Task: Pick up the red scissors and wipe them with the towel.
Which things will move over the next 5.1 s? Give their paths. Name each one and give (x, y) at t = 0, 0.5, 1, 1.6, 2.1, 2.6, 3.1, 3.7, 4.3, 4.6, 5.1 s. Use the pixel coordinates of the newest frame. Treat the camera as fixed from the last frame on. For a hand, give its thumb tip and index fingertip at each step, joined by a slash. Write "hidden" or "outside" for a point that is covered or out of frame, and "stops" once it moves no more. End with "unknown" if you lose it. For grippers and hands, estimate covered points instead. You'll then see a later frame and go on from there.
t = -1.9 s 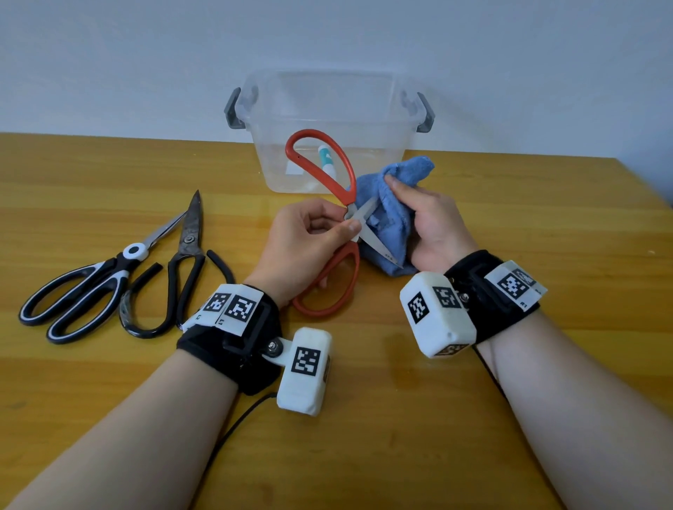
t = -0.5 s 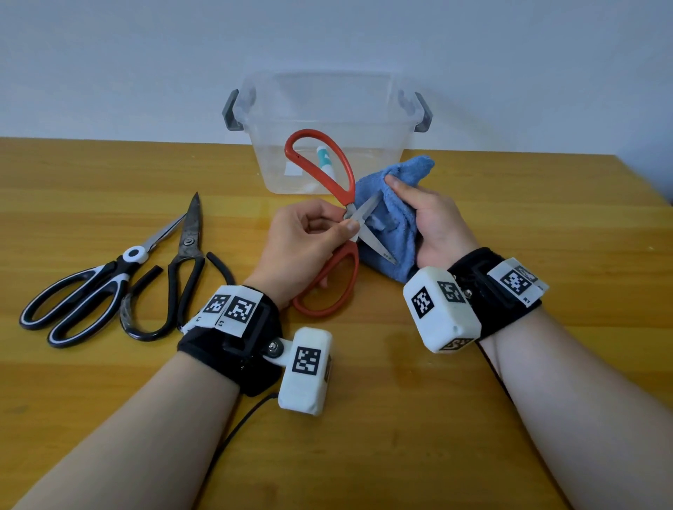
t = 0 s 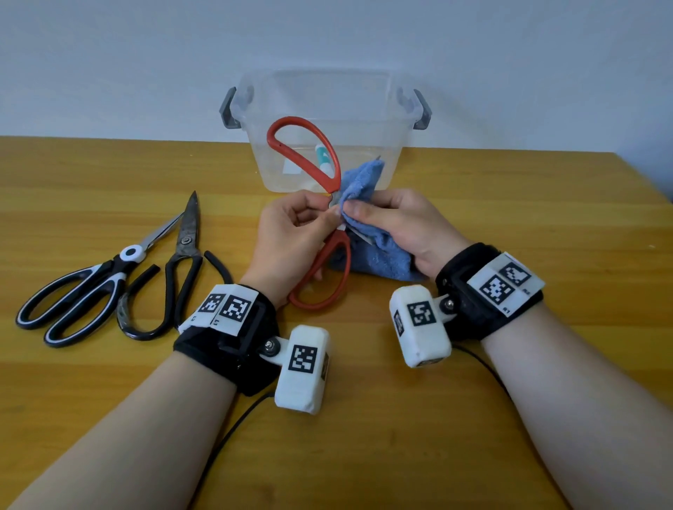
red-handled scissors: (335, 202) (346, 211) (327, 192) (335, 201) (334, 200) (329, 196) (305, 185) (287, 176) (327, 186) stops
blue towel: (370, 231) (385, 218) (380, 229) (375, 251) (379, 249) (377, 235) (406, 204) (359, 191) (361, 181) (358, 187) (363, 192)
left hand: (338, 207)/(333, 219) (350, 217)/(345, 228) (330, 194)/(324, 203) (338, 201)/(341, 216) (335, 199)/(333, 213) (324, 190)/(325, 204) (301, 179)/(303, 201) (290, 176)/(293, 193) (334, 194)/(340, 197) (326, 195)/(330, 203) (322, 193)/(324, 203)
right hand: (346, 204)/(342, 210) (371, 182)/(365, 193) (361, 179)/(355, 203) (339, 221)/(335, 222) (346, 215)/(343, 228) (348, 202)/(372, 227) (399, 159)/(399, 193) (376, 215)/(358, 203) (340, 190)/(339, 183) (343, 191)/(337, 192) (358, 184)/(355, 189)

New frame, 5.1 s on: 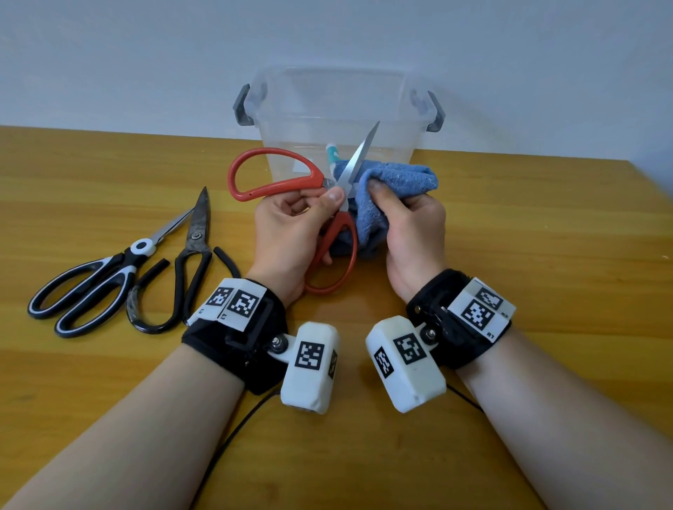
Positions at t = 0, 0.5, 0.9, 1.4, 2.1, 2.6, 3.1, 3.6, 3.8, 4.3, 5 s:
red-handled scissors: (339, 189) (321, 183) (332, 184) (336, 186) (314, 177) (341, 188) (343, 192) (330, 188) (328, 185) (350, 198) (359, 213)
blue towel: (374, 192) (396, 200) (358, 209) (368, 212) (378, 206) (366, 218) (382, 216) (390, 222) (392, 222) (379, 226) (401, 205)
left hand: (334, 192)/(335, 202) (323, 185)/(325, 200) (329, 189)/(335, 200) (335, 189)/(339, 200) (313, 179)/(316, 197) (341, 192)/(347, 207) (337, 194)/(338, 207) (328, 189)/(335, 198) (324, 186)/(329, 197) (346, 200)/(353, 214) (361, 217)/(359, 229)
right hand: (369, 184)/(367, 189) (418, 177)/(406, 181) (344, 198)/(333, 203) (363, 186)/(351, 193) (393, 164)/(369, 181) (355, 191)/(352, 200) (389, 176)/(385, 189) (385, 188)/(376, 196) (394, 178)/(377, 192) (374, 193)/(359, 198) (402, 170)/(392, 185)

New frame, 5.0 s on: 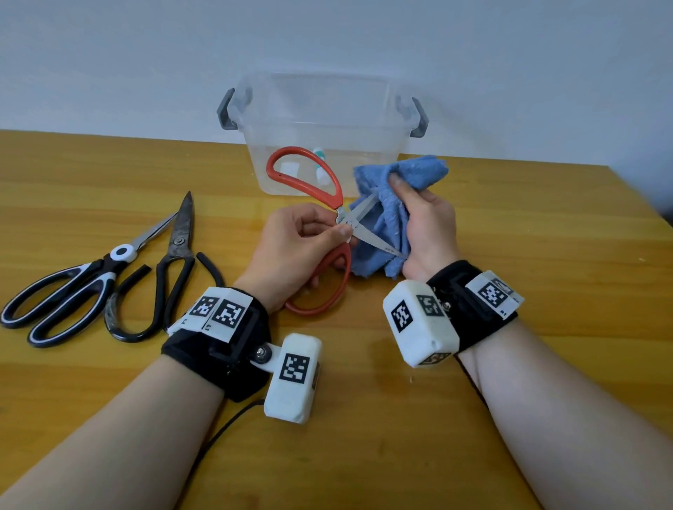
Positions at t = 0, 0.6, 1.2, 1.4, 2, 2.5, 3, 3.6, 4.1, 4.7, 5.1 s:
red-handled scissors: (344, 218) (336, 209) (343, 216) (330, 207) (345, 212) (329, 205) (342, 209) (339, 209) (342, 211) (337, 203) (346, 212)
blue towel: (386, 210) (367, 236) (387, 211) (382, 218) (377, 229) (383, 218) (368, 229) (391, 214) (370, 230) (375, 224) (373, 225)
left hand: (346, 222)/(344, 234) (339, 216)/(335, 227) (339, 221)/(335, 229) (330, 211)/(324, 221) (345, 221)/(340, 231) (332, 208)/(325, 221) (340, 220)/(349, 214) (337, 217)/(346, 219) (344, 219)/(355, 218) (335, 212)/(341, 214) (345, 221)/(356, 223)
right hand: (386, 176)/(377, 190) (347, 217)/(345, 218) (391, 178)/(383, 188) (388, 174)/(378, 199) (359, 193)/(358, 206) (384, 173)/(373, 195) (348, 210)/(346, 205) (404, 171)/(386, 188) (353, 199)/(351, 206) (363, 186)/(356, 205) (362, 193)/(358, 203)

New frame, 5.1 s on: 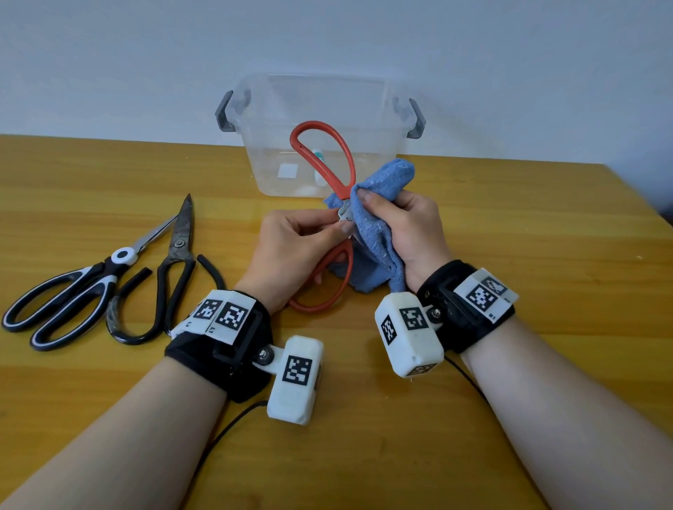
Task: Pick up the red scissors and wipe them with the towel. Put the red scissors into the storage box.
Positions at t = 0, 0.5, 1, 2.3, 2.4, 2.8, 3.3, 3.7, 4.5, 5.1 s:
red-handled scissors: (345, 213) (331, 202) (326, 204) (303, 161) (312, 144) (402, 130) (450, 0) outside outside (410, 49)
blue towel: (372, 226) (379, 216) (359, 238) (440, 258) (457, 265) (468, 292) stops
left hand: (345, 222)/(355, 224) (331, 206)/(338, 207) (325, 206)/(329, 207) (300, 157)/(307, 164) (312, 143)/(323, 153) (487, 82)/(481, 71) outside/(451, 12) outside outside (239, 39)/(262, 64)
right hand: (360, 194)/(357, 204) (376, 177)/(371, 208) (342, 217)/(334, 221) (451, 208)/(455, 222) (479, 212)/(510, 211) (595, 42)/(570, 91) outside/(494, 27) outside outside (469, 12)/(460, 32)

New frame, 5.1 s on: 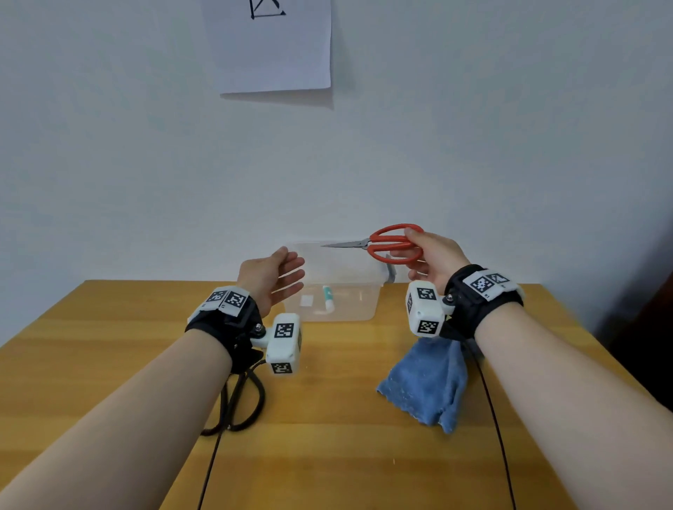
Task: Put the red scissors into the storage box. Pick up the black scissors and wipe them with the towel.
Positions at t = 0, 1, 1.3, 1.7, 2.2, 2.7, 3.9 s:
red-handled scissors: (379, 244) (347, 304) stops
all-black iron scissors: (240, 394) (240, 394) (240, 394) (330, 443) (343, 455) (348, 413) (343, 367)
left hand: (285, 250)/(297, 260) (273, 307)/(282, 310) (285, 366)/(275, 364) (338, 373)/(331, 366) (330, 412)/(324, 411) (325, 365)/(325, 355) (324, 345)/(332, 331)
right hand: (405, 233)/(404, 238) (367, 288)/(366, 289) (379, 348)/(380, 353) (380, 379)/(379, 383) (365, 391)/(358, 387) (354, 360)/(349, 370) (368, 317)/(355, 322)

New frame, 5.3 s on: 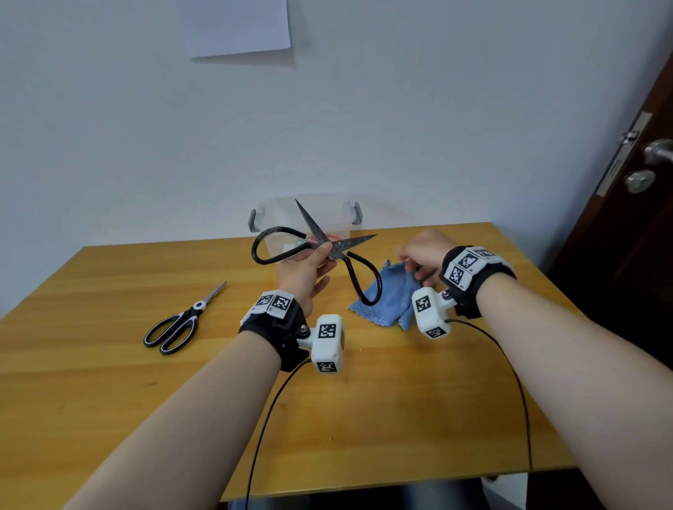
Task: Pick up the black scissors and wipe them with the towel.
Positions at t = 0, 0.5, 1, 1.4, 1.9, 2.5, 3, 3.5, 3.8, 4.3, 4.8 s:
blue towel: (391, 297) (387, 291) (375, 257) (348, 250) (335, 278) (343, 276) (340, 278) (340, 279) (349, 269) (346, 263) (335, 274)
all-black iron scissors: (329, 250) (320, 251) (295, 248) (302, 260) (312, 274) (321, 278) stops
left hand: (330, 244)/(327, 249) (318, 243)/(316, 247) (291, 237)/(297, 244) (302, 252)/(308, 259) (315, 272)/(313, 279) (323, 278)/(318, 284) (326, 283)/(325, 283) (327, 282)/(325, 282) (326, 280)/(323, 282) (322, 278)/(318, 280) (325, 281)/(325, 278)
right hand: (401, 253)/(404, 263) (394, 272)/(402, 276) (373, 234)/(382, 245) (372, 234)/(365, 233) (334, 270)/(334, 272) (340, 272)/(336, 268) (331, 276)/(331, 275) (330, 278)/(331, 274) (350, 257)/(356, 269) (356, 257)/(353, 267) (328, 273)/(326, 270)

